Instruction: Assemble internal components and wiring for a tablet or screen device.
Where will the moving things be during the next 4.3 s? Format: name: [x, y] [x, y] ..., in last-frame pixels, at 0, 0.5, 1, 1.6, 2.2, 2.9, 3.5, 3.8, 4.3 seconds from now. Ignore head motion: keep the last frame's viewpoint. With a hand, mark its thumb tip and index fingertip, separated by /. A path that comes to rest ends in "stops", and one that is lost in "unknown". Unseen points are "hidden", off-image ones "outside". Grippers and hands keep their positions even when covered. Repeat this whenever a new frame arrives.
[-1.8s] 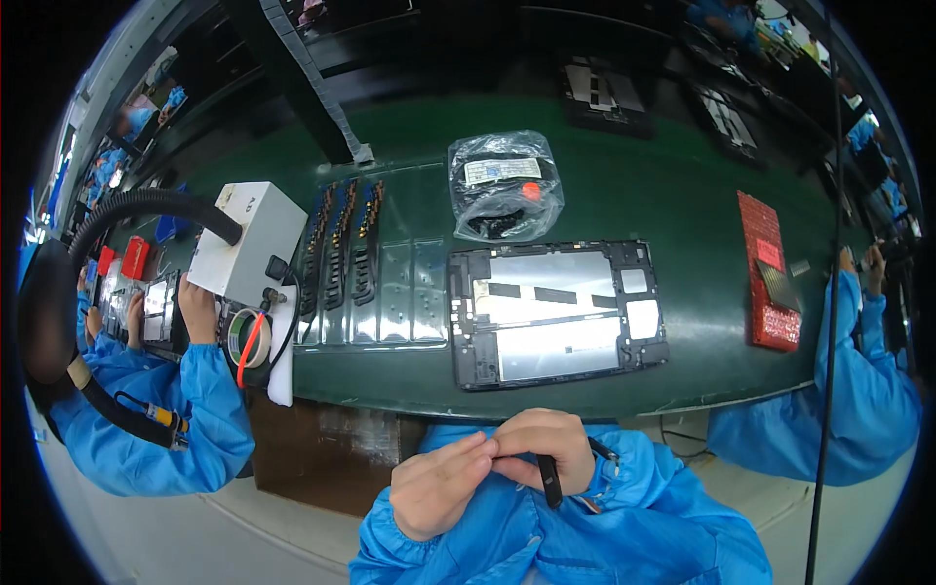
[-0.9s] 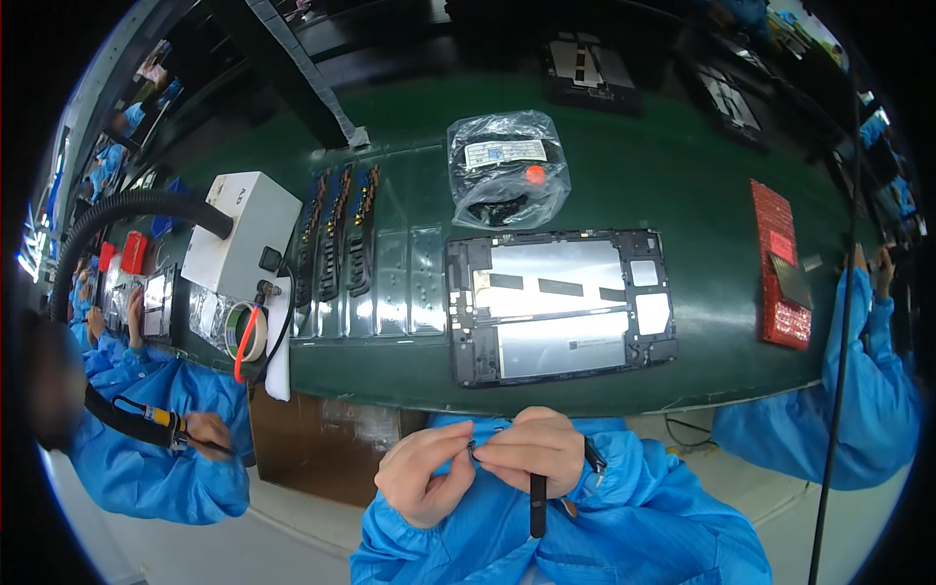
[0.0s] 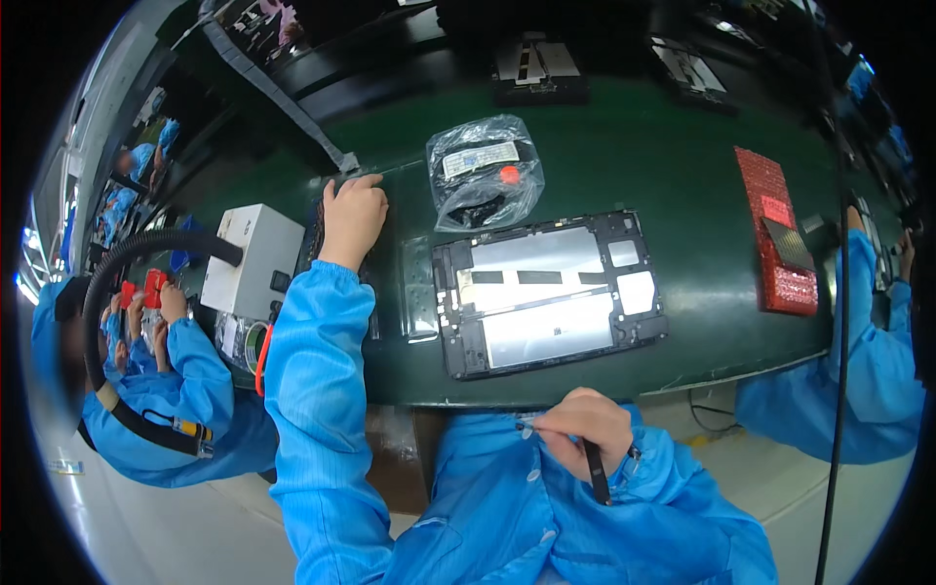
tablet with exposed silver internals: [548, 295] [550, 296] [557, 326] [554, 334] [546, 332] [562, 333] stops
black tweezers: [595, 469] [642, 435] [598, 255] [583, 303] [594, 299] [669, 186] [680, 229] [662, 247] [656, 246]
small electronic component with gold connector: [524, 421] [562, 410] [571, 232] hidden hidden [633, 222] [645, 239] [643, 250] [638, 249]
left hand: [374, 201]/[375, 200] [514, 230]/[508, 208] [551, 264]/[537, 238] [550, 268]/[543, 229] [546, 273]/[560, 234] [537, 270]/[553, 254] [535, 281]/[552, 265] [532, 285]/[552, 268] [545, 292]/[559, 282]
right hand: [535, 433]/[534, 418] [571, 410]/[572, 398] [590, 240]/[585, 232] [583, 273]/[572, 261] [590, 260]/[583, 250] [631, 216]/[624, 204] [642, 247]/[647, 231] [645, 251]/[653, 238] [646, 248]/[654, 236]

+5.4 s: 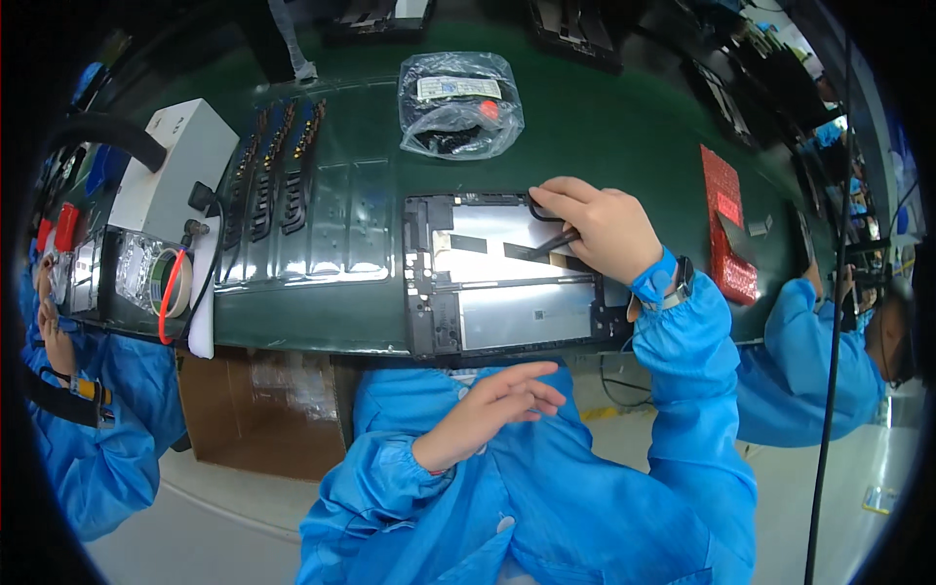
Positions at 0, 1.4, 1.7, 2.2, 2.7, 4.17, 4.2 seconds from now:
tablet with exposed silver internals: [515, 276] [698, 291] [616, 280] [713, 306] [519, 254] [604, 74] [603, 68]
black tweezers: [553, 244] hidden hidden hidden [561, 207] hidden hidden
left hand: [531, 401]/[555, 376] [630, 367]/[711, 335] [625, 366]/[680, 340] [634, 370]/[703, 326] [565, 294]/[571, 271] [558, 248]/[579, 228] [561, 253]/[582, 234]
right hand: [573, 228]/[539, 191] [687, 238]/[712, 176] [660, 182]/[678, 110] [637, 151]/[646, 75] [564, 217]/[541, 179] [601, 108]/[591, 79] [598, 100]/[589, 72]

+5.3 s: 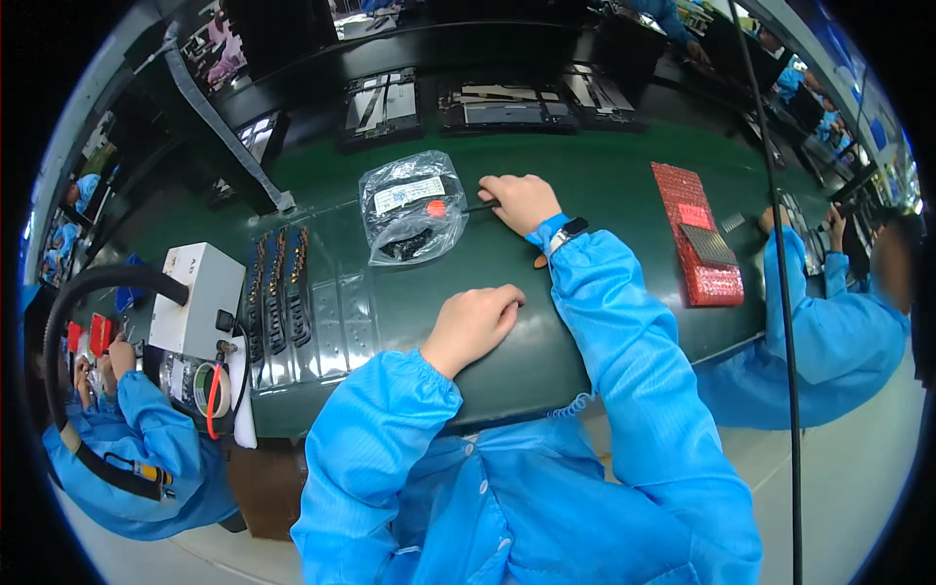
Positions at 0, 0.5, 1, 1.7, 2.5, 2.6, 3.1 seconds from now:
black tweezers: [481, 206] [465, 239] [476, 260] hidden hidden hidden hidden
tablet with exposed silver internals: [600, 97] [600, 97] [600, 97] [600, 97] [572, 108] [575, 130] [556, 254]
left hand: [511, 306]/[516, 302] [508, 302]/[513, 298] [531, 339]/[540, 328] [540, 361]/[553, 348] [542, 357]/[551, 348] [539, 356]/[550, 346] [519, 397]/[525, 383]
right hand: [486, 204]/[485, 190] [476, 237]/[478, 224] [485, 244]/[483, 231] [597, 128]/[602, 126] [619, 145]/[626, 161] [621, 176]/[626, 188] [571, 360]/[544, 351]

